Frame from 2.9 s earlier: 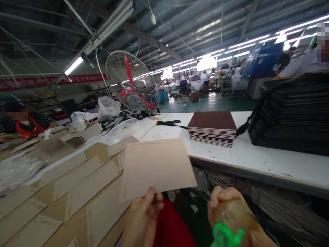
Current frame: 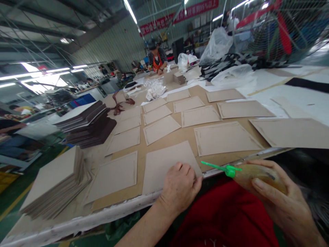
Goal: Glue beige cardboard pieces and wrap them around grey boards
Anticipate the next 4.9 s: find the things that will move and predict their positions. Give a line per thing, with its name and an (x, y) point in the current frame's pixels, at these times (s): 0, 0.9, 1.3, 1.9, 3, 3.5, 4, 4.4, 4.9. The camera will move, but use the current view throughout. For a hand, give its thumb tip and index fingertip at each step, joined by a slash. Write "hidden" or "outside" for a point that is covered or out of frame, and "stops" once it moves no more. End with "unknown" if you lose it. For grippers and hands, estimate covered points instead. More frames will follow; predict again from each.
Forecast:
glue bottle with green nozzle: hidden (230, 157) (211, 152) (223, 129) (177, 132) (154, 146) (155, 144) (155, 115) (162, 112)
beige cardboard piece: (169, 167) (163, 139) (173, 143) (163, 117) (155, 129) (158, 127) (161, 126) (160, 130) (161, 129)
left hand: (200, 178)/(193, 178) (153, 96)/(152, 108) (161, 100)/(165, 113) (150, 118)/(154, 117) (160, 139)/(158, 138) unknown

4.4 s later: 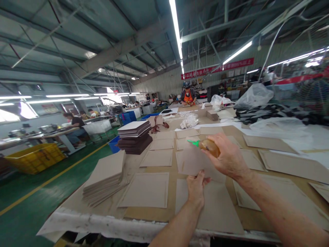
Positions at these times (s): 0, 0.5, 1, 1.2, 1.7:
glue bottle with green nozzle: (209, 147) (214, 145) (234, 149) (245, 151) (248, 173)
left hand: (206, 170)/(204, 168) (205, 170)/(204, 168) (203, 170)/(199, 167) (203, 170)/(198, 168) (200, 169)/(193, 166)
right hand: (204, 149)/(206, 141) (209, 149)/(211, 141) (227, 151)/(230, 146) (237, 153)/(241, 147) (242, 175)/(244, 168)

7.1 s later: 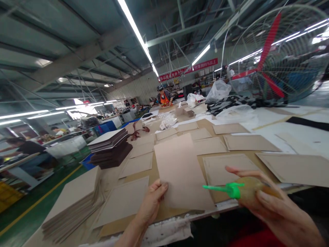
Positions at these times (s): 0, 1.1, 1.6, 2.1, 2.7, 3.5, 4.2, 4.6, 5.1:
glue bottle with green nozzle: (254, 193) hidden hidden hidden (232, 173) (175, 183) (171, 197) (174, 173) (174, 162)
beige cardboard piece: (181, 172) hidden hidden (167, 172) (167, 169) (174, 167) (175, 171) (176, 176) (177, 177)

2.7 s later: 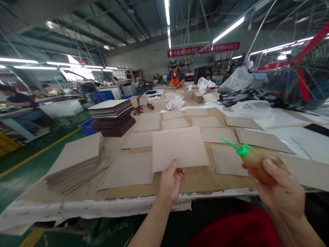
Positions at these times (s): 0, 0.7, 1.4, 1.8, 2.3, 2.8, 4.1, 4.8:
glue bottle with green nozzle: (261, 165) (197, 165) (191, 177) (198, 153) (200, 142) (216, 141) (241, 143) (244, 151)
beige cardboard piece: (179, 149) (187, 149) (189, 152) (188, 157) (188, 158) (188, 154) (187, 153) (186, 153)
left hand: (178, 161)/(175, 160) (188, 166)/(185, 161) (188, 166)/(185, 163) (189, 166)/(186, 163) (188, 166)/(185, 163) (187, 166)/(185, 165) (187, 165)/(182, 162) (186, 165)/(178, 159)
right hand: (260, 161)/(261, 153) (191, 170)/(191, 157) (188, 178)/(184, 165) (193, 158)/(193, 145) (195, 143)/(196, 131) (207, 143)/(209, 134) (232, 144)/(235, 136) (237, 155)/(238, 147)

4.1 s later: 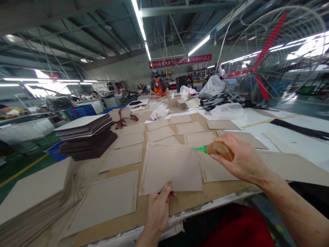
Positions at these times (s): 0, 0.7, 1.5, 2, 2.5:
glue bottle with green nozzle: (219, 150) (224, 158) (232, 189) (229, 172) (233, 190)
left hand: (172, 183)/(167, 179) (171, 183)/(163, 176) (169, 180)/(161, 174) (170, 181)/(163, 177) (169, 180)/(163, 177)
right hand: (211, 153)/(213, 144) (218, 163)/(218, 154) (227, 189)/(222, 178) (225, 180)/(222, 168) (228, 194)/(222, 182)

